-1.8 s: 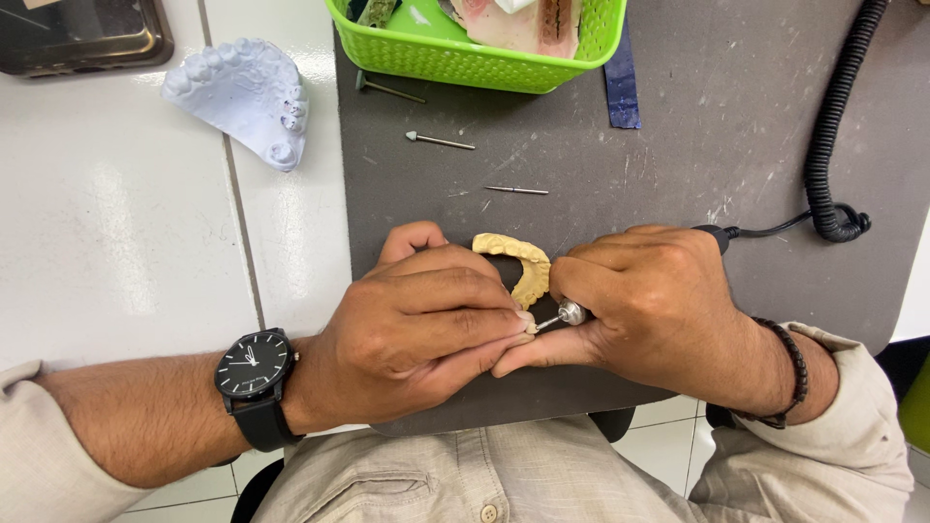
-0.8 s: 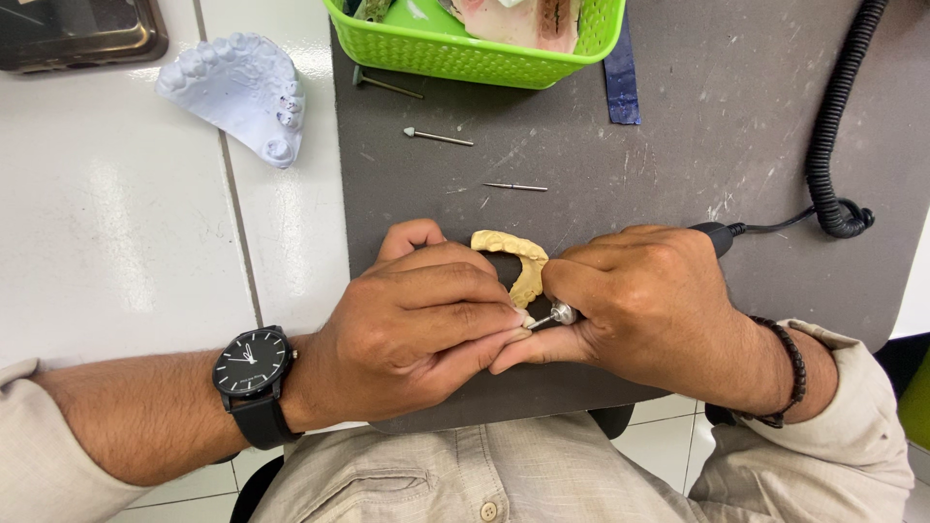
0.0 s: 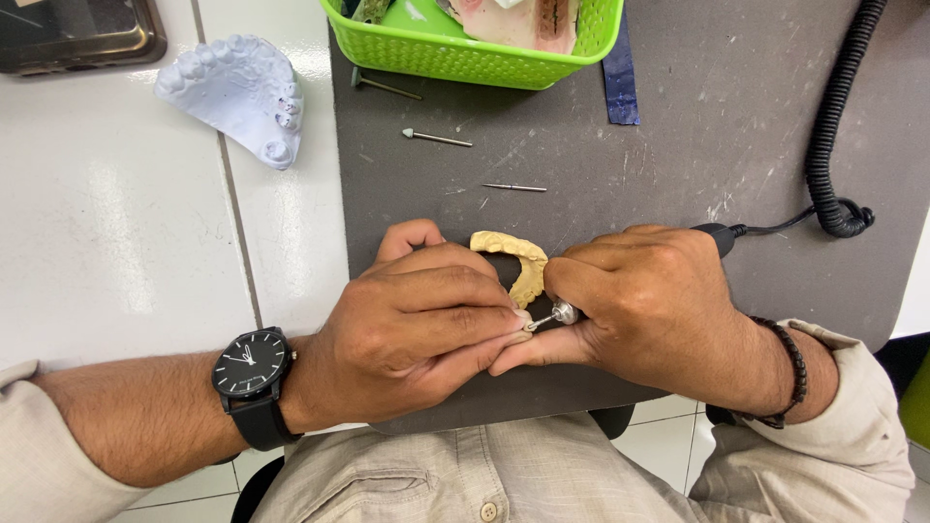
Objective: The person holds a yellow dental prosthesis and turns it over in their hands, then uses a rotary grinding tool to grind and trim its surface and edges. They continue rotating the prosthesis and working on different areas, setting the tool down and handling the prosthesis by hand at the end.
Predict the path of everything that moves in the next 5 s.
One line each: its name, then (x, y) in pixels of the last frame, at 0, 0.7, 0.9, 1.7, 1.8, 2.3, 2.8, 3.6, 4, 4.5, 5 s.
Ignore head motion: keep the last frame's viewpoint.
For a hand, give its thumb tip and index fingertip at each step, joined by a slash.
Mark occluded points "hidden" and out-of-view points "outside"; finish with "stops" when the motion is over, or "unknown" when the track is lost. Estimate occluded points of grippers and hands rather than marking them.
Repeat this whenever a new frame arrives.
black rotary grinding tool: (639, 275) (653, 275) (652, 274) (737, 102) (738, 101) (766, 118) stops
small ivory tooth crown: (523, 320) (524, 323) (523, 322) (511, 282) (512, 277) (521, 265) (530, 254) (522, 255) (521, 248) (520, 238) (505, 227)
left hand: (508, 356)/(512, 332) (508, 353)/(510, 332) (508, 351)/(510, 332) (499, 298)/(500, 290) (500, 293)/(502, 285) (503, 290)/(515, 271) (473, 276)/(503, 221) (472, 271)/(491, 239) (472, 270)/(486, 235) (474, 262)/(483, 216) (473, 256)/(474, 211)
right hand: (503, 375)/(574, 298) (505, 375)/(587, 306) (504, 373)/(588, 304) (685, 103)/(711, 68) (684, 101)/(716, 59) (533, 298)/(525, 274) (537, 264)/(545, 237) (527, 296)/(532, 264) (528, 319)/(534, 230) (538, 261)/(523, 202) (531, 258)/(502, 211)

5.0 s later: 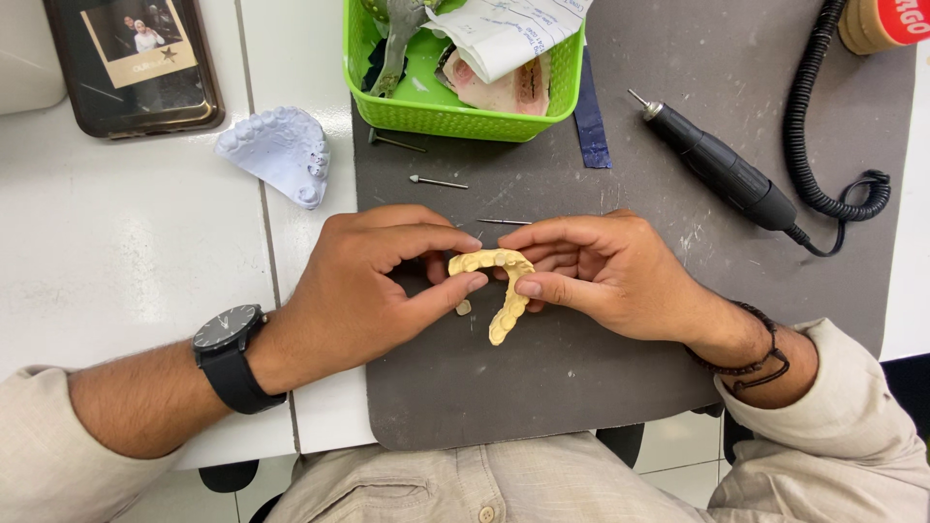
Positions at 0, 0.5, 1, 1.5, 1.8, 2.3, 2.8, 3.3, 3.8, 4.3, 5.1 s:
yellow dental arch model: (517, 276) (515, 274) (518, 287) (521, 283) (520, 282) (520, 279) (516, 279) (515, 278) (510, 277) (503, 294) (519, 285)
small ivory tooth crown: (503, 260) (504, 262) (504, 267) (505, 271) (506, 270) (504, 266) (503, 267) (501, 266) (505, 271) (509, 299) hidden
left hand: (475, 285)/(475, 246) (474, 285)/(478, 246) (478, 293)/(479, 257) (480, 296)/(479, 258) (480, 297)/(479, 257) (476, 291)/(478, 253) (474, 290)/(477, 252) (473, 290)/(476, 249) (473, 291)/(477, 252) (474, 329)/(480, 281) (505, 270)/(508, 252)
right hand: (527, 288)/(502, 247) (531, 292)/(505, 239) (528, 303)/(500, 261) (540, 302)/(531, 255) (539, 300)/(527, 250) (539, 292)/(523, 242) (536, 292)/(518, 237) (534, 291)/(516, 236) (529, 301)/(514, 236) (528, 319)/(512, 249) (484, 328)/(505, 282)

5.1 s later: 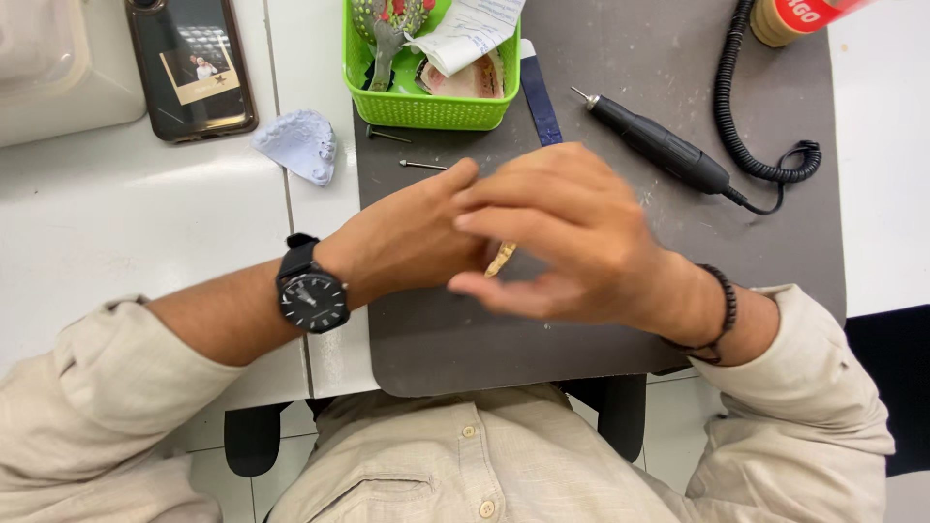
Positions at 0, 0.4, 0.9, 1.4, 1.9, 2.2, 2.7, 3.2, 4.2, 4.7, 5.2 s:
yellow dental arch model: (501, 257) (501, 249) (501, 238) (502, 227) (499, 234) (497, 237) (492, 224) (488, 223) (496, 242) stops
left hand: (488, 244)/(490, 229) (502, 233)/(517, 181) (472, 190)/(499, 150) (456, 217)/(445, 199) (458, 250)/(465, 215) (456, 251)/(464, 213) (451, 238)/(463, 202) (450, 231)/(462, 197) (453, 252)/(457, 212) (455, 258)/(459, 215) (456, 260)/(460, 217)
right hand: (462, 272)/(470, 221) (385, 304)/(358, 272) (350, 285)/(322, 282) (508, 235)/(518, 203) (506, 239)/(509, 223) (510, 250)/(509, 223) (534, 245)/(549, 202) (637, 382)/(665, 361) (508, 262)/(495, 206) (522, 263)/(510, 206) (520, 262)/(508, 205)

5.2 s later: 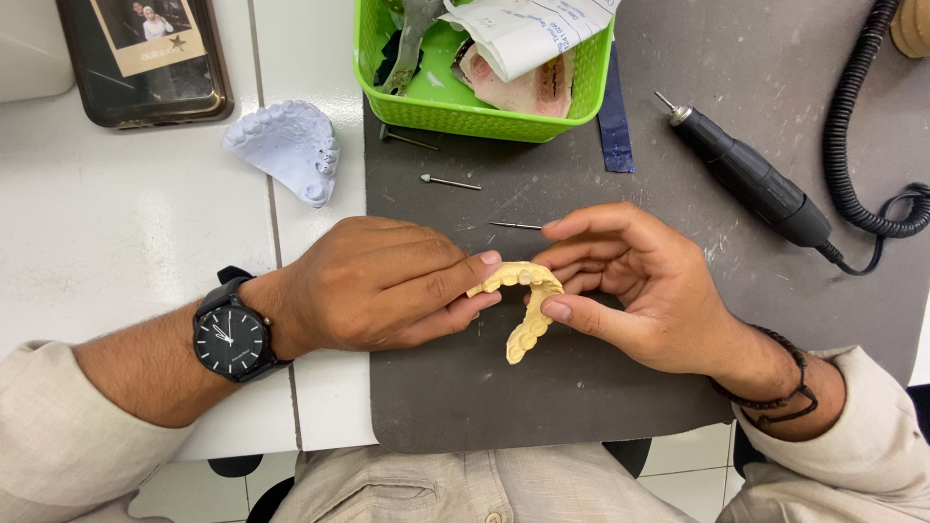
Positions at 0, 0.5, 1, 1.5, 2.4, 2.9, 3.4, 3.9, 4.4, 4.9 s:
yellow dental arch model: (538, 288) (529, 290) (515, 295) (515, 303) (522, 298) (526, 277) (513, 276) (523, 270) (522, 275) (533, 281)
left hand: (483, 304)/(496, 261) (490, 300)/(503, 262) (474, 322)/(492, 310) (470, 333)/(486, 323) (489, 298)/(504, 261) (490, 286)/(495, 250) (484, 291)/(504, 250) (478, 281)/(496, 238) (478, 285)/(498, 244) (490, 294)/(497, 249)
right hand: (557, 307)/(551, 233) (544, 311)/(542, 240) (527, 333)/(554, 280) (520, 339)/(555, 295) (537, 320)/(538, 267) (545, 294)/(546, 250) (540, 295)/(543, 249) (546, 292)/(552, 242) (546, 300)/(553, 245) (553, 297)/(558, 248)

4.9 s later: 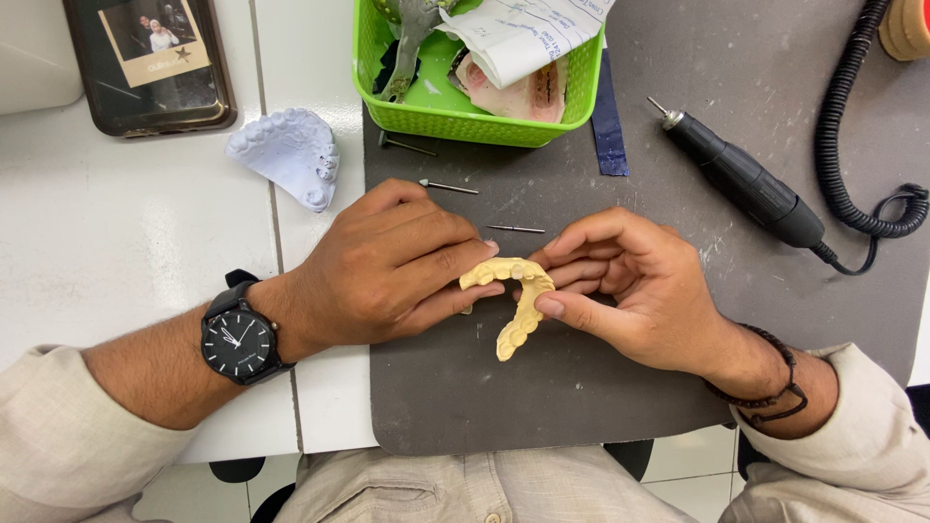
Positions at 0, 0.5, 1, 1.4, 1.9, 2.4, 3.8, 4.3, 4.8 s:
yellow dental arch model: (530, 285) (533, 286) (530, 285) (529, 284) (530, 285) (529, 286) (510, 285) (518, 283) (524, 292)
small ivory tooth crown: (517, 273) (517, 272) (517, 278) (516, 279) (516, 277) (515, 278) (515, 295) (517, 286) (521, 275)
left hand: (488, 298)/(494, 253) (491, 303)/(488, 255) (485, 299)/(492, 257) (481, 299)/(492, 260) (487, 303)/(491, 261) (483, 306)/(491, 263) (479, 306)/(494, 262) (478, 306)/(490, 265) (490, 341)/(485, 298)
right hand: (551, 300)/(555, 253) (554, 303)/(559, 253) (553, 305)/(559, 255) (552, 306)/(561, 255) (557, 299)/(562, 253) (556, 301)/(561, 253) (548, 308)/(563, 258) (549, 304)/(545, 263) (549, 289)/(535, 268)

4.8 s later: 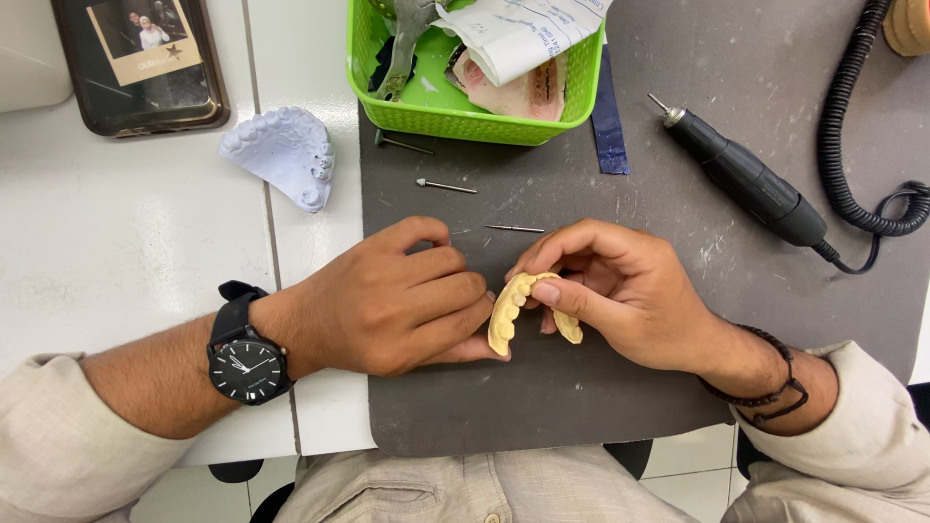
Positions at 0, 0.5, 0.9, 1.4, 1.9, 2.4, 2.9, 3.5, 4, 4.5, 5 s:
yellow dental arch model: (523, 292) (543, 279) (538, 279) (543, 281) (536, 297) (541, 321) (538, 326) (541, 319) (539, 312) (536, 302) (527, 275)
small ivory tooth crown: (521, 274) (526, 263) (522, 261) (524, 262) (512, 292) (516, 325) (514, 330) (511, 320) (514, 300) (514, 288) hidden
left hand: (489, 342)/(484, 298) (477, 302)/(501, 257) (477, 295)/(497, 251) (484, 298)/(495, 253) (499, 343)/(481, 302) (500, 374)/(494, 352) (499, 376)/(492, 357) (499, 363)/(480, 342) (491, 343)/(473, 323) (487, 328)/(478, 304) (493, 339)/(496, 278)
right hand: (549, 289)/(535, 267) (557, 271)/(556, 256) (560, 271)/(552, 253) (566, 266)/(554, 252) (554, 276)/(538, 269) (538, 293)/(525, 285) (537, 300)/(522, 291) (541, 298)/(526, 286) (544, 289)/(529, 277) (548, 285)/(532, 273) (553, 271)/(549, 247)

